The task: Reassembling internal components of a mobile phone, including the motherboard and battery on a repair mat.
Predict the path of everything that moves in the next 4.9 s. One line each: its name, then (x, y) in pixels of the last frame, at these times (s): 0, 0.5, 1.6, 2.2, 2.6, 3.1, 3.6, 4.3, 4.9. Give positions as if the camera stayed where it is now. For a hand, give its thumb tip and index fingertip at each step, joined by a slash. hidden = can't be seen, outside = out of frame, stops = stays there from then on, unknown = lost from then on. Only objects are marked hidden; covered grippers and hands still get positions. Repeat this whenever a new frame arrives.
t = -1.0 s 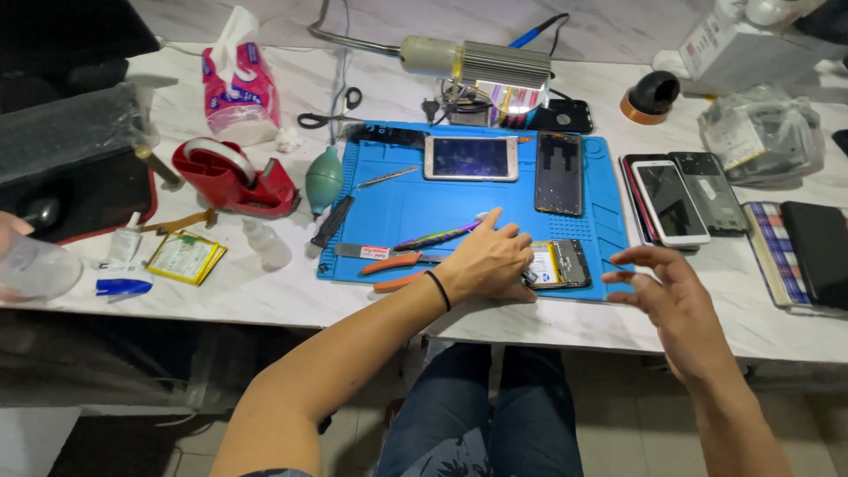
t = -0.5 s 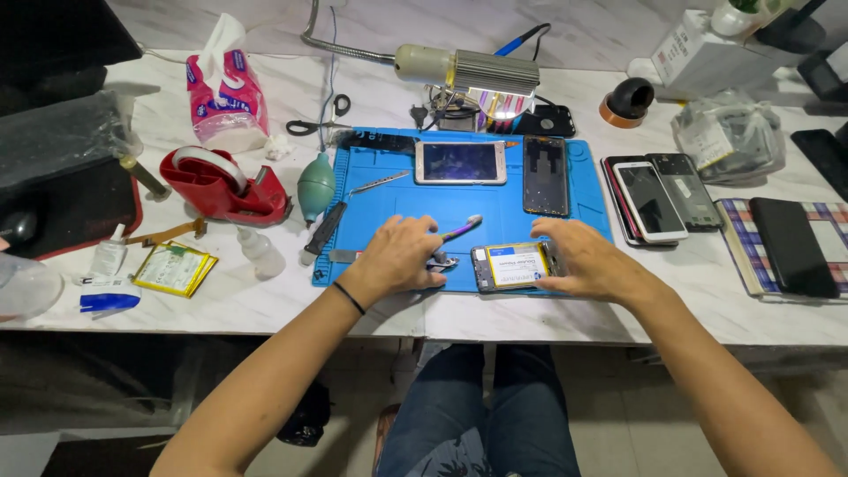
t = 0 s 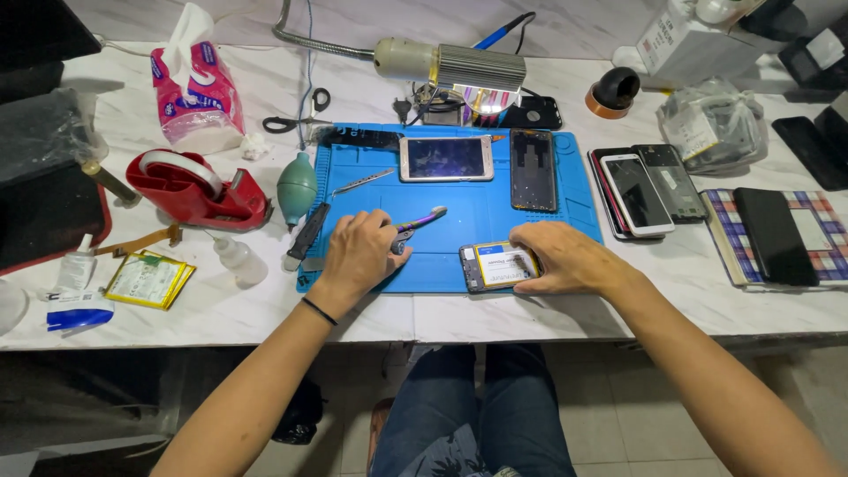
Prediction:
black precision screwdriver: hidden (420, 210) (503, 164) (510, 196) (501, 231) (506, 237) (506, 240) (448, 223) (456, 238)
left hand: (401, 254)/(387, 248) (430, 213)/(430, 196) (508, 173)/(498, 142) (522, 211)/(499, 172) (511, 244)/(490, 209) (516, 251)/(499, 216) (516, 255)/(500, 225) (459, 234)/(434, 197) (459, 251)/(460, 218)
right hand: (514, 291)/(513, 248) (499, 272)/(494, 243) (592, 226)/(584, 225) (572, 233)/(558, 223) (547, 244)/(529, 240) (545, 244)/(531, 251) (541, 248)/(533, 260) (529, 257)/(509, 243) (491, 282)/(472, 267)

